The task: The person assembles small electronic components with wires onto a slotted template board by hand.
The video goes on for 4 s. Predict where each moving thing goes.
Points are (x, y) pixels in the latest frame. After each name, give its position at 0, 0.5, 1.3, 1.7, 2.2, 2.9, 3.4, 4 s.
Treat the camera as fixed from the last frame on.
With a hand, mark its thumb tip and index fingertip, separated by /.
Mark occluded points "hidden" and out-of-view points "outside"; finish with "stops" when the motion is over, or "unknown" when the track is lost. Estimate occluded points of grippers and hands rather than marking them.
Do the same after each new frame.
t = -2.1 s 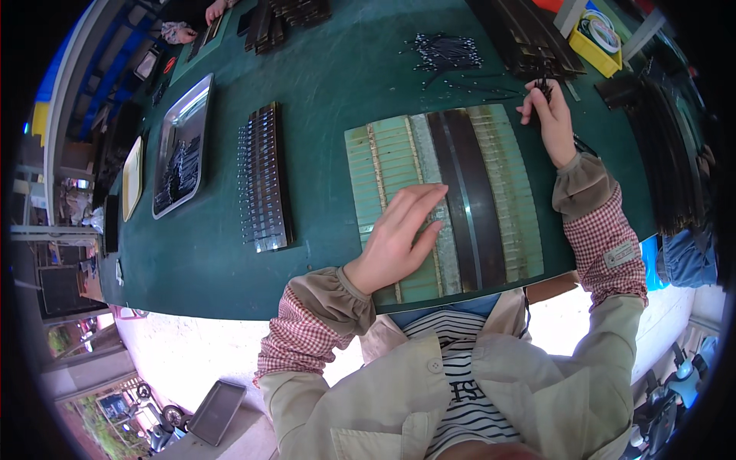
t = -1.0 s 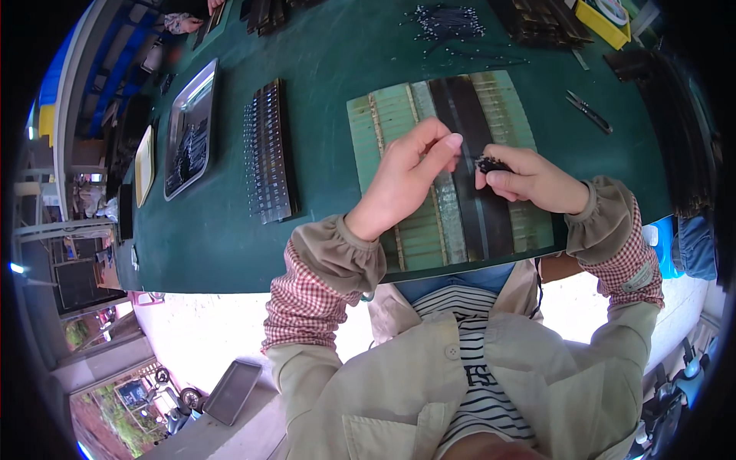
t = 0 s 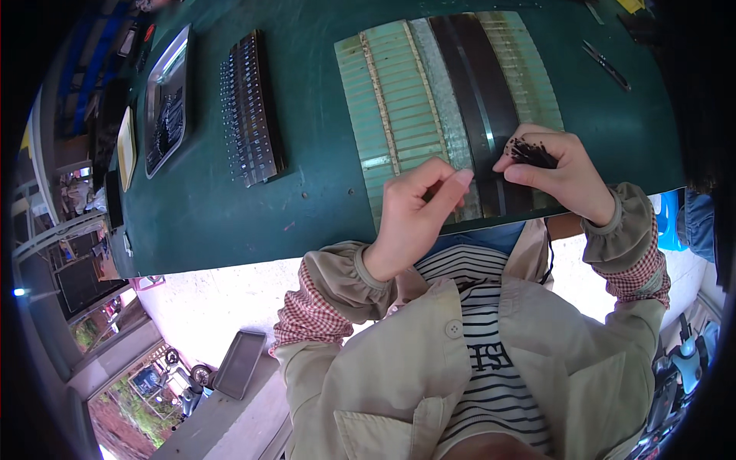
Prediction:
bundle of short black wires: (532, 154) (519, 164) (496, 170) (508, 177) (510, 163) (508, 163) (526, 148) (525, 148)
short black wire component: (488, 177) (486, 186) hidden hidden hidden hidden (494, 164) (494, 164)
short black wire component: hidden hidden hidden hidden hidden (483, 164) (493, 149) (493, 149)
left hand: (461, 176)/(458, 189) (437, 205)/(442, 191) (447, 207)/(458, 182) (475, 202)/(473, 186) (473, 178)/(473, 176) (466, 188)/(461, 182) (444, 180)/(448, 170) (462, 194)/(468, 165)
right hand: (512, 169)/(506, 158) (506, 182)/(503, 168) (494, 180)/(490, 163) (509, 194)/(503, 185) (504, 181)/(505, 165) (495, 179)/(496, 164) (515, 161)/(509, 148) (517, 154)/(518, 139)

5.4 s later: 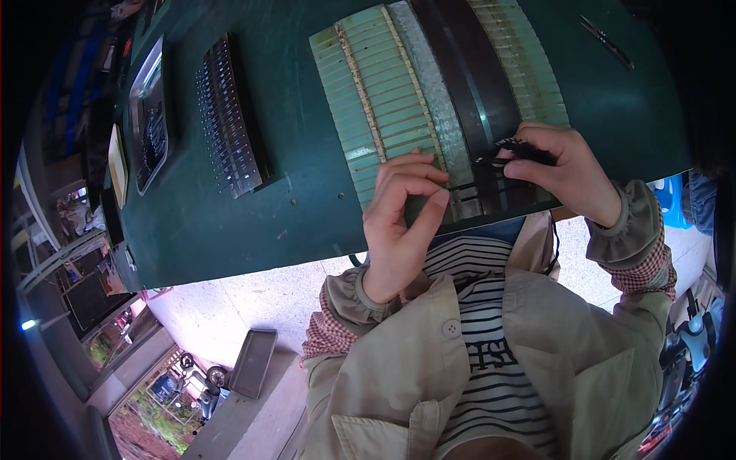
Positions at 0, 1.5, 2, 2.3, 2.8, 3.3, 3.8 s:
bundle of short black wires: (527, 152) (532, 130) (509, 140) (545, 124) (523, 106) (497, 117) (499, 136)
short black wire component: (477, 183) (490, 166) stops
left hand: (441, 195)/(441, 192) (432, 179)/(439, 171) (450, 192)/(462, 160) (449, 194)/(456, 159) (426, 160)/(431, 151) (434, 174)/(448, 137) (467, 159)/(456, 146)
right hand: (508, 171)/(505, 156) (514, 152)/(514, 137) (500, 150)/(505, 134) (523, 143)/(526, 130) (510, 125)/(509, 111) (496, 126)/(492, 106) (495, 162)/(497, 146)

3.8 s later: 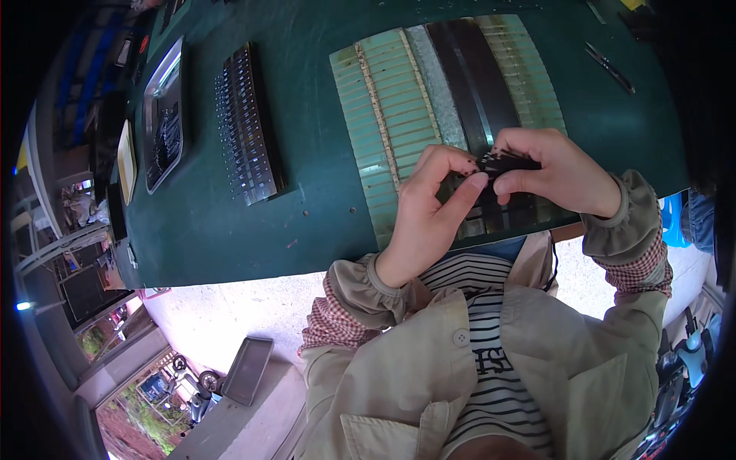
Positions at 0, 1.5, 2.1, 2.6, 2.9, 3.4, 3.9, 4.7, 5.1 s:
bundle of short black wires: (506, 164) (577, 117) (519, 99) (508, 96) (499, 112) (512, 122) (508, 88) (540, 83) (512, 92)
short black wire component: hidden hidden hidden hidden hidden (474, 145) (471, 123) (483, 119) (480, 120)
left hand: (480, 182)/(472, 171) (491, 177)/(487, 145) (427, 145)/(429, 132) (434, 148)/(437, 126) (452, 164)/(457, 129) (452, 152)/(442, 141) (418, 131)/(418, 120) (439, 154)/(443, 122) (441, 156)/(443, 124)
right hand: (502, 185)/(504, 172) (567, 155)/(584, 126) (506, 117)/(508, 107) (500, 112)/(499, 99) (496, 120)/(496, 106) (494, 147)/(488, 138) (491, 106)/(487, 100) (520, 100)/(518, 91) (503, 113)/(508, 96)

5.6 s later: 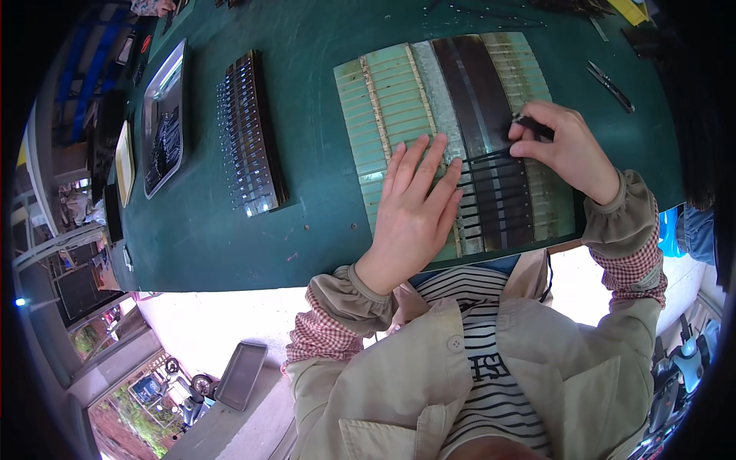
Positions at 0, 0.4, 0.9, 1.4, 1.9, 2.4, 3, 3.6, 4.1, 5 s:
bundle of short black wires: (532, 125) (514, 147) (521, 147) (506, 118) (487, 132) (496, 144) (481, 132) (484, 118) (485, 115) (586, 93)
short black wire component: hidden hidden hidden hidden hidden hidden (474, 151) (466, 144) (476, 134) (476, 134)
left hand: (453, 194)/(458, 164) (449, 197)/(455, 166) (441, 196)/(445, 174) (425, 173)/(426, 158) (441, 191)/(442, 159) (441, 186)/(438, 165) (433, 156)/(433, 151) (420, 157)/(417, 148) (413, 163)/(416, 141) (404, 167)/(411, 141)
right hand: (517, 150)/(527, 137) (506, 159)/(514, 145) (499, 172)/(500, 158) (494, 140)/(491, 127) (481, 142)/(482, 126) (499, 160)/(496, 156) (463, 151)/(475, 144) (467, 137)/(467, 130) (474, 127)/(469, 114) (581, 93)/(565, 89)

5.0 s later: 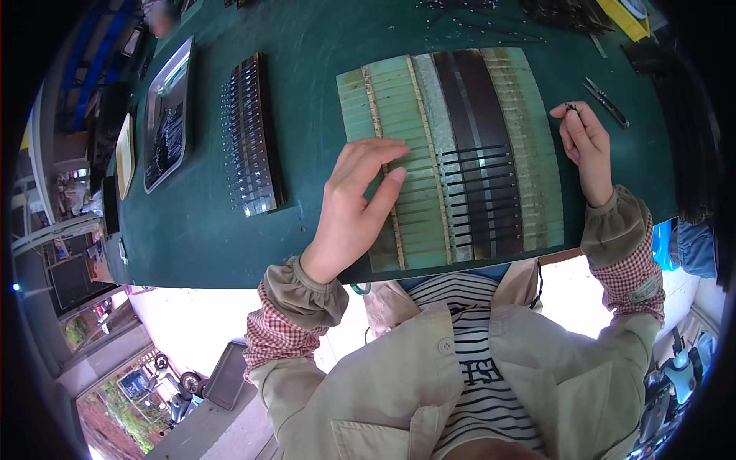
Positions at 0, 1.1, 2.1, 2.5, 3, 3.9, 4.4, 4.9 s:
bundle of short black wires: (572, 110) (481, 95) (490, 93) (477, 100) (470, 84) (478, 77) (471, 68) (467, 67)
short black wire component: hidden hidden hidden (463, 129) (454, 106) stops
left hand: (396, 174)/(403, 152) (398, 134)/(400, 123) (415, 137)/(419, 115) (434, 129)/(433, 118) (399, 115)/(403, 100) (432, 95)/(428, 95) (401, 97)/(404, 90) (397, 98)/(400, 91)
right hand: (567, 111)/(551, 107) (464, 108)/(462, 100) (483, 106)/(481, 99) (467, 114)/(461, 109) (459, 91)/(456, 83) (463, 90)/(463, 89) (457, 77)/(453, 71) (454, 78)/(450, 71)

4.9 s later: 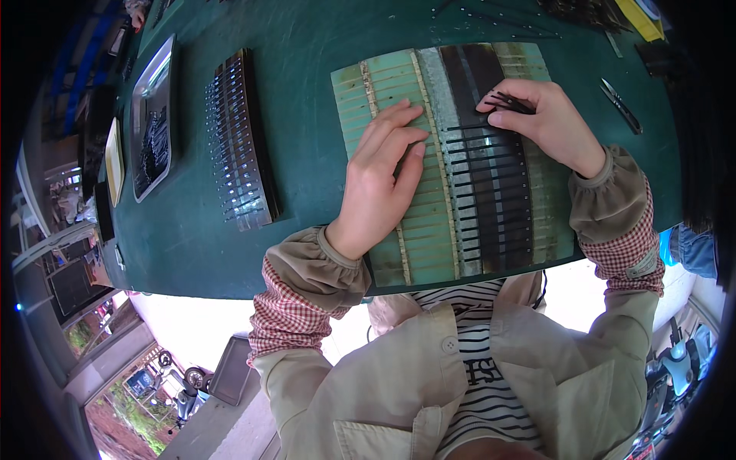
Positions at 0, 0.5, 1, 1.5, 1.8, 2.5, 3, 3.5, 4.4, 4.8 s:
bundle of short black wires: (511, 103) (492, 120) (603, 75) (563, 101) (511, 121) (502, 89) (539, 86) (513, 79) (495, 89) (581, 39)
short black wire component: hidden hidden hidden hidden (495, 132) (478, 118) (478, 118) (478, 118) (478, 118) hidden
left hand: (418, 146)/(422, 136) (421, 165)/(443, 139) (542, 204)/(548, 190) (498, 154)/(503, 157) (479, 139)/(471, 138) (406, 140)/(409, 124) (425, 157)/(434, 129) (424, 118)/(426, 104) (422, 139)/(440, 114) (506, 156)/(508, 137)
right hand: (493, 117)/(487, 105) (485, 127)/(486, 113) (610, 50)/(569, 38) (566, 96)/(526, 95) (510, 138)/(493, 146) (487, 107)/(477, 96) (520, 99)/(526, 94) (505, 99)/(498, 91) (487, 94)/(493, 85) (574, 9)/(536, 8)

